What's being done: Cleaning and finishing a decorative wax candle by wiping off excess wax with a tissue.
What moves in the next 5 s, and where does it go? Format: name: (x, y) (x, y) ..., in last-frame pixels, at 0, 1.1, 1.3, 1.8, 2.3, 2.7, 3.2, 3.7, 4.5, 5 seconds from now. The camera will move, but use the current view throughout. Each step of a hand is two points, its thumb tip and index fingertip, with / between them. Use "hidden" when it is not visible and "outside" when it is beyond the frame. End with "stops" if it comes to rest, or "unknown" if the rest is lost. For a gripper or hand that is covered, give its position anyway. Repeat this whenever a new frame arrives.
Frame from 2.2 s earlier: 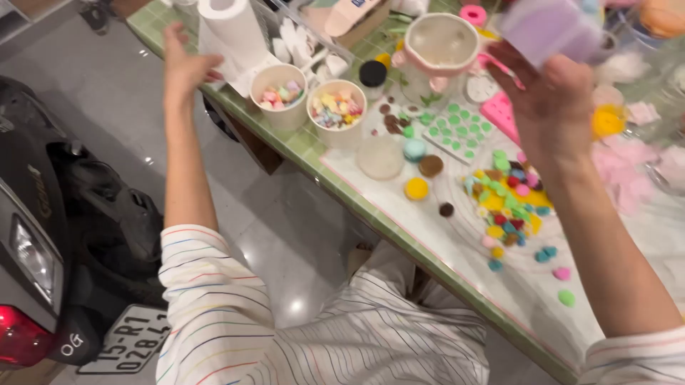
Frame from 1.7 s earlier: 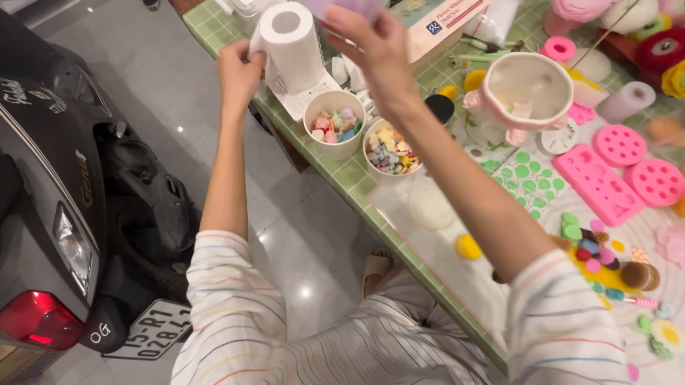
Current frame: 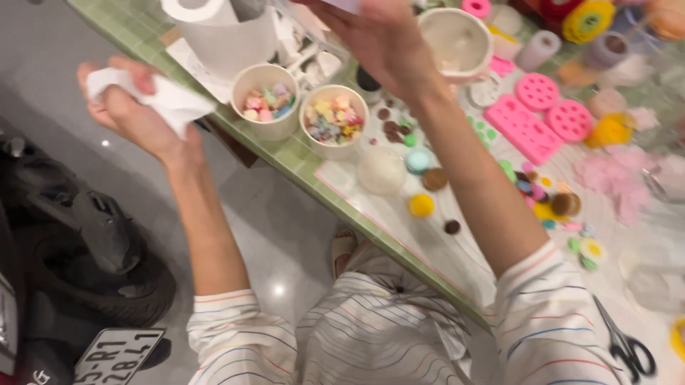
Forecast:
decorated lavender cake-shaped candle: hidden outside outside outside outside outside outside outside (644, 115) (670, 130)
white tissue: (161, 98) outside outside outside hidden hidden hidden hidden (635, 192) (626, 194)
left hand: (117, 76)/(122, 84) outside outside outside (652, 140)/(666, 144) (620, 124)/(635, 135) (649, 145)/(681, 140) (639, 134)/(672, 133) (612, 107)/(649, 111) (630, 116)/(677, 124)

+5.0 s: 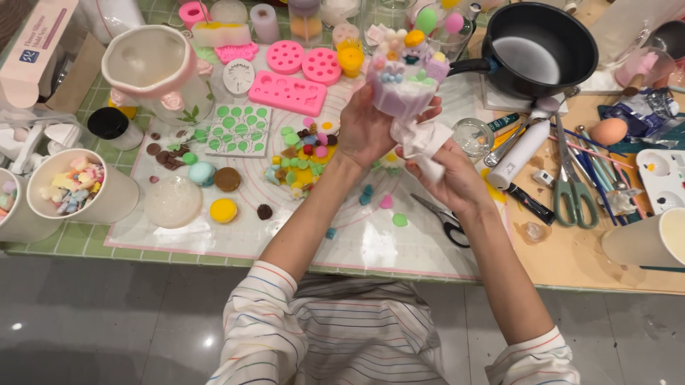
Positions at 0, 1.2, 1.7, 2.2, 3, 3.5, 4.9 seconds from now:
decorated lavender cake-shaped candle: (406, 81) (430, 87) (431, 91) (430, 92) (427, 86) (407, 75) (418, 82)
white tissue: (422, 143) (437, 138) (435, 144) (435, 144) (435, 138) (443, 122) (438, 113)
left hand: (362, 87)/(416, 71) (393, 93)/(417, 87) (393, 98)/(426, 89) (394, 98)/(429, 90) (393, 97)/(431, 86) (372, 81)/(419, 62) (382, 87)/(420, 73)
right hand: (425, 144)/(412, 129) (446, 120)/(435, 107) (442, 129)/(441, 120) (446, 128)/(441, 122) (450, 120)/(439, 117) (457, 120)/(464, 107) (438, 109)/(447, 100)

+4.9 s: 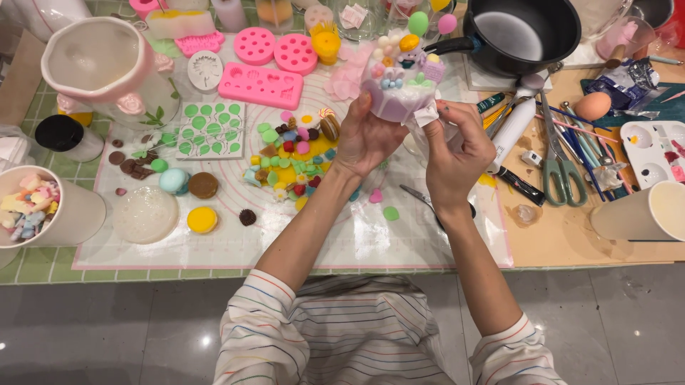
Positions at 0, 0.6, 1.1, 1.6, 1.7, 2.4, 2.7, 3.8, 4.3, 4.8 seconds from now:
decorated lavender cake-shaped candle: (402, 86) (401, 85) (399, 83) (400, 85) (401, 84) (402, 86) (402, 86) (404, 85) (394, 81) (387, 75)
white tissue: (426, 120) (428, 119) (430, 116) (424, 123) (426, 123) (436, 118) (429, 131) (420, 140) (446, 140) (444, 149)
left hand: (365, 94)/(404, 74) (362, 93)/(400, 67) (361, 91)/(398, 65) (362, 91)/(401, 70) (362, 91)/(400, 70) (362, 92)/(396, 67) (360, 92)/(389, 62) (365, 93)/(403, 69) (354, 92)/(395, 60) (346, 86)/(388, 55)
right hand: (425, 116)/(435, 106) (432, 117)/(441, 107) (434, 125)/(443, 109) (426, 126)/(426, 110) (426, 128)/(427, 112) (431, 127)/(435, 112) (429, 131)/(430, 120) (426, 141)/(425, 133) (458, 136)/(457, 111) (456, 135)/(444, 136)

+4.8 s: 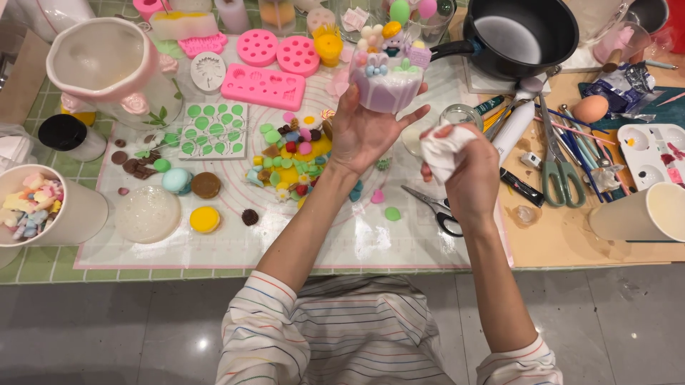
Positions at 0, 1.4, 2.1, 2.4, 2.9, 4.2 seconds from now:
white tissue: (445, 150) (445, 130) (430, 156) (429, 156) (445, 159) (430, 141)
left hand: (348, 88)/(390, 58) (356, 91)/(401, 64) (351, 84)/(401, 64) (351, 86)/(397, 64) (349, 88)/(393, 59) (367, 95)/(400, 66)
right hand: (456, 136)/(445, 137) (433, 110)/(442, 101) (410, 127)/(415, 106) (410, 128)/(413, 106) (460, 126)/(453, 134) (428, 147)/(427, 126)

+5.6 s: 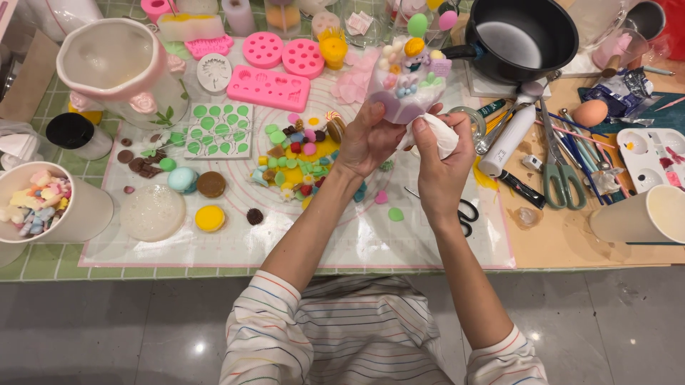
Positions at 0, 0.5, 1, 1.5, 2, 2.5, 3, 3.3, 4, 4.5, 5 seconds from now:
left hand: (378, 105)/(410, 64) (377, 109)/(410, 62) (378, 110)/(416, 76) (374, 106)/(412, 80) (373, 103)/(414, 80) (374, 105)/(414, 86) (370, 103)/(412, 78) (371, 104)/(415, 83) (372, 107)/(416, 83) (372, 102)/(411, 97) (371, 104)/(412, 79)
right hand: (420, 123)/(431, 126) (423, 123)/(433, 134) (425, 124)/(432, 131) (420, 124)/(429, 131) (425, 127)/(429, 131) (423, 123)/(430, 132) (432, 123)/(421, 118) (429, 120)/(415, 118) (429, 123)/(417, 119) (424, 126)/(413, 121) (422, 125)/(421, 132)

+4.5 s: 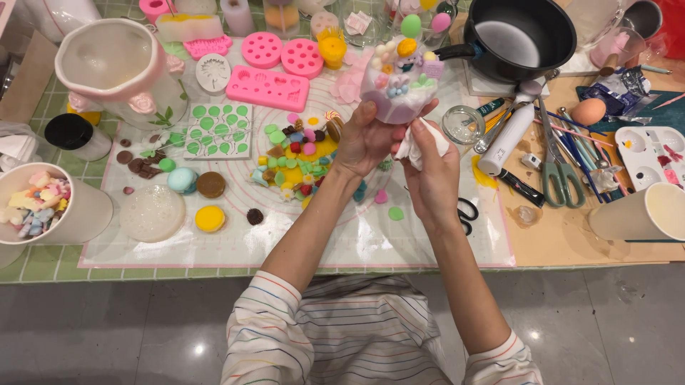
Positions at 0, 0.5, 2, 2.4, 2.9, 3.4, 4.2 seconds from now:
decorated lavender cake-shaped candle: (400, 88) (403, 88) (403, 88) (402, 89) (394, 79) (421, 55) (420, 68)
white tissue: (422, 142) (433, 138) (436, 135) (434, 137) (493, 174) (535, 184) (466, 128)
left hand: (372, 102)/(410, 97) (370, 103)/(411, 79) (370, 106)/(407, 74) (370, 106)/(407, 72) (360, 96)/(397, 62) (369, 68)/(435, 51) (381, 82)/(418, 59)
right hand: (423, 125)/(412, 121) (421, 125)/(420, 132) (422, 118)/(424, 128) (419, 120)/(419, 131) (483, 167)/(489, 161) (522, 178)/(533, 165) (450, 122)/(464, 107)

